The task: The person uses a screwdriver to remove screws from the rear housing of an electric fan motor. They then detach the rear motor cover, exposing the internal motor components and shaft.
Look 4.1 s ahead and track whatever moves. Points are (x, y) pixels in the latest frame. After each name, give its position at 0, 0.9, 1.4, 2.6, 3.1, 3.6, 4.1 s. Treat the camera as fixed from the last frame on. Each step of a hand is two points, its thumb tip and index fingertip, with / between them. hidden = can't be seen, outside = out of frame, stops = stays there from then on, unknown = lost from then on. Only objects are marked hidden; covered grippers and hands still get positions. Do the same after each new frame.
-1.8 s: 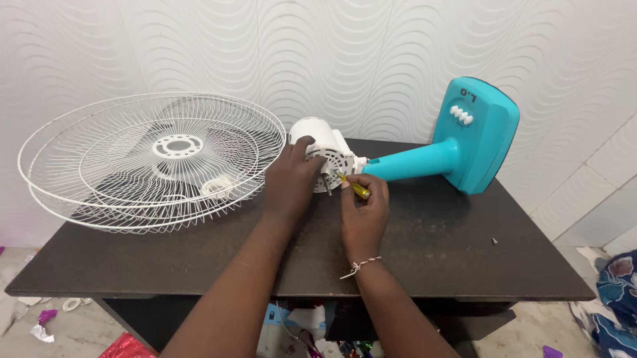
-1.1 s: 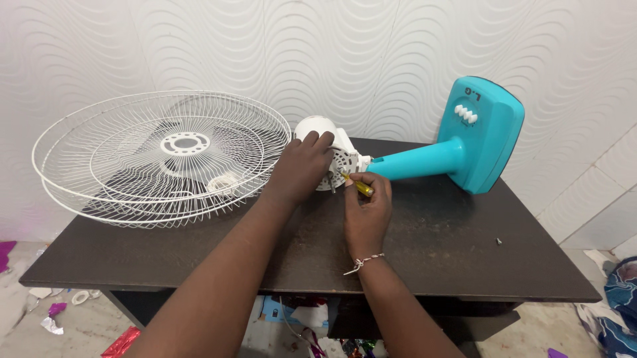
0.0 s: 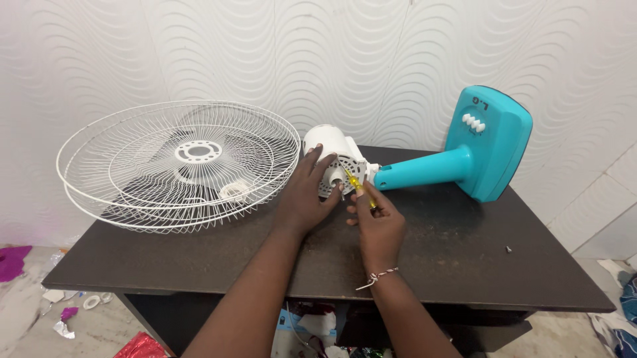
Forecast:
right hand: (360, 194)/(365, 181) (357, 196)/(362, 182) (360, 192)/(358, 183) (356, 196)/(354, 181) (351, 193)/(352, 178) (350, 201)/(344, 188) (348, 204)/(347, 188)

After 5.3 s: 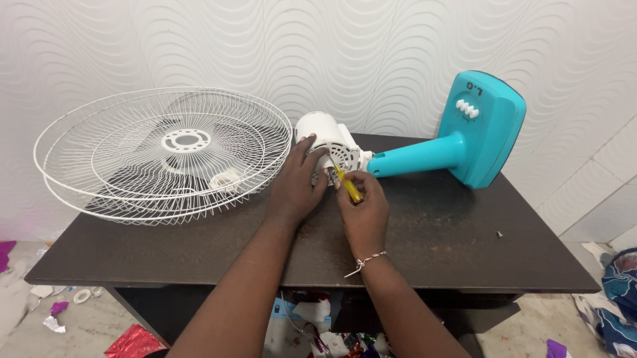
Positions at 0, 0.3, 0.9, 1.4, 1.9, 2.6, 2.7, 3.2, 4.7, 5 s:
yellow-handled screwdriver: (345, 180) (344, 179) (351, 179) (355, 179) (356, 179) (356, 180) (357, 180) (364, 183) (535, 228) (531, 230)
left hand: (325, 172)/(324, 149) (324, 172)/(322, 147) (331, 166)/(325, 153) (326, 152)/(324, 150) (325, 157)/(325, 152) (325, 157)/(323, 153) (328, 156)/(325, 150) (339, 168)/(331, 161) (413, 207)/(413, 201) (412, 209)/(412, 203)
right hand: (338, 183)/(347, 178) (344, 193)/(335, 179) (350, 191)/(343, 179) (353, 188)/(346, 177) (353, 187)/(347, 178) (353, 187)/(348, 176) (353, 187)/(348, 176) (359, 187)/(357, 178) (509, 232)/(521, 237) (508, 230)/(517, 237)

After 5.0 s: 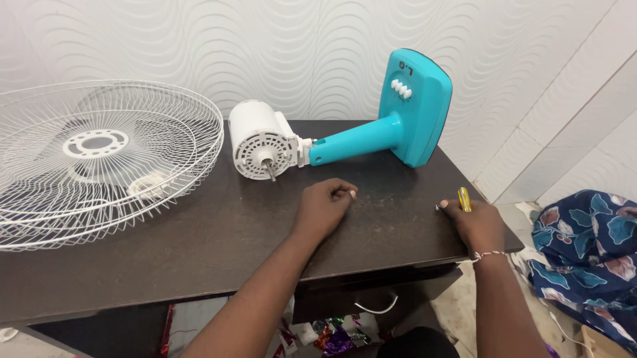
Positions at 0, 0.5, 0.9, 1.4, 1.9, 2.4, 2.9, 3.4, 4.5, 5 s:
yellow-handled screwdriver: (464, 200) (473, 199) (446, 197) (325, 159) (285, 172) (290, 170) (294, 179) (286, 169) (288, 170) (296, 179)
left hand: (353, 194)/(353, 187) (281, 174)/(271, 148) (288, 179)/(263, 131) (284, 179)/(273, 140) (275, 178)/(270, 133) (278, 174)/(266, 130) (274, 174)/(260, 129) (275, 176)/(274, 155) stops
right hand: (444, 203)/(453, 208) (461, 193)/(463, 203) (432, 189)/(446, 189) (323, 163)/(327, 167) (293, 178)/(284, 178) (296, 177)/(289, 178) (297, 177)/(288, 183) (284, 172)/(280, 181) (291, 174)/(287, 174) (299, 176)/(286, 185)

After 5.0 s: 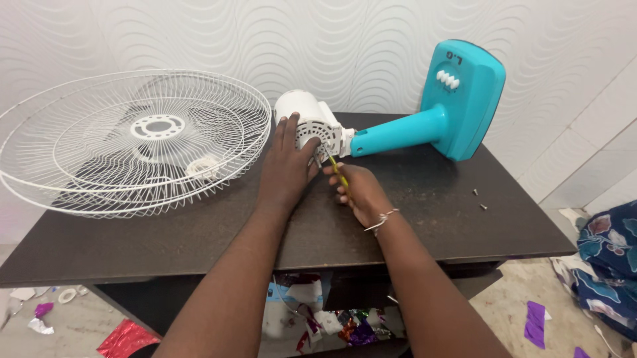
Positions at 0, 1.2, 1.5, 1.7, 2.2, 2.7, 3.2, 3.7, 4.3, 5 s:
right hand: (339, 164)/(326, 172) (333, 166)/(328, 166) (332, 174)/(334, 156) (333, 167)/(330, 164) (329, 177)/(331, 159) (334, 167)/(328, 159) (330, 167)/(326, 160) (332, 166)/(323, 161) (332, 167)/(323, 163) (325, 168)/(317, 166)

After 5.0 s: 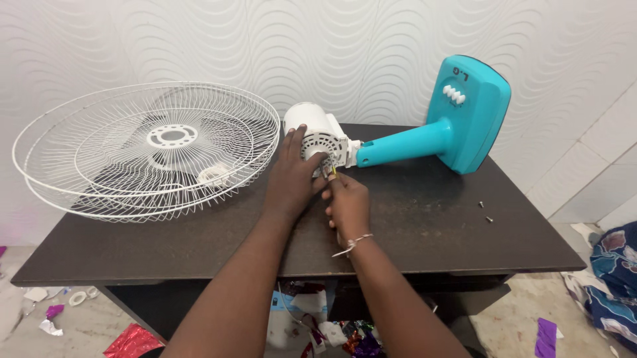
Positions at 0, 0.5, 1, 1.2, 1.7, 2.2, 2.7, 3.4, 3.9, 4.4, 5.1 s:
right hand: (333, 179)/(325, 177) (339, 175)/(327, 173) (337, 176)/(331, 179) (332, 180)/(329, 171) (340, 176)/(331, 174) (333, 185)/(336, 172) (334, 180)/(339, 165) (331, 183)/(334, 169) (333, 182)/(328, 173) (333, 174)/(330, 166) (348, 176)/(333, 178)

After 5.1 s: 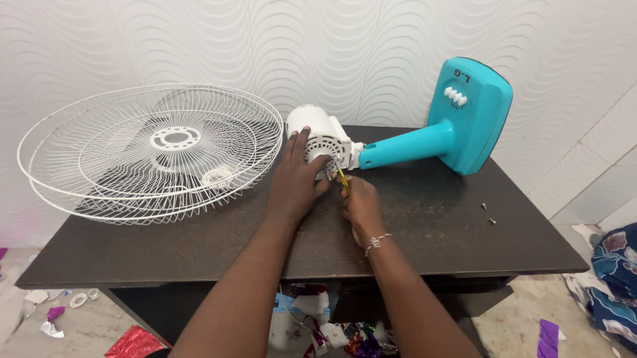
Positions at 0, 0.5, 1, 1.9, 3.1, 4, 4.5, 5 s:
right hand: (351, 180)/(336, 182) (344, 182)/(338, 184) (343, 181)/(335, 185) (344, 183)/(339, 185) (348, 184)/(342, 178) (349, 182)/(338, 175) (342, 195)/(343, 173) (349, 185)/(337, 188)

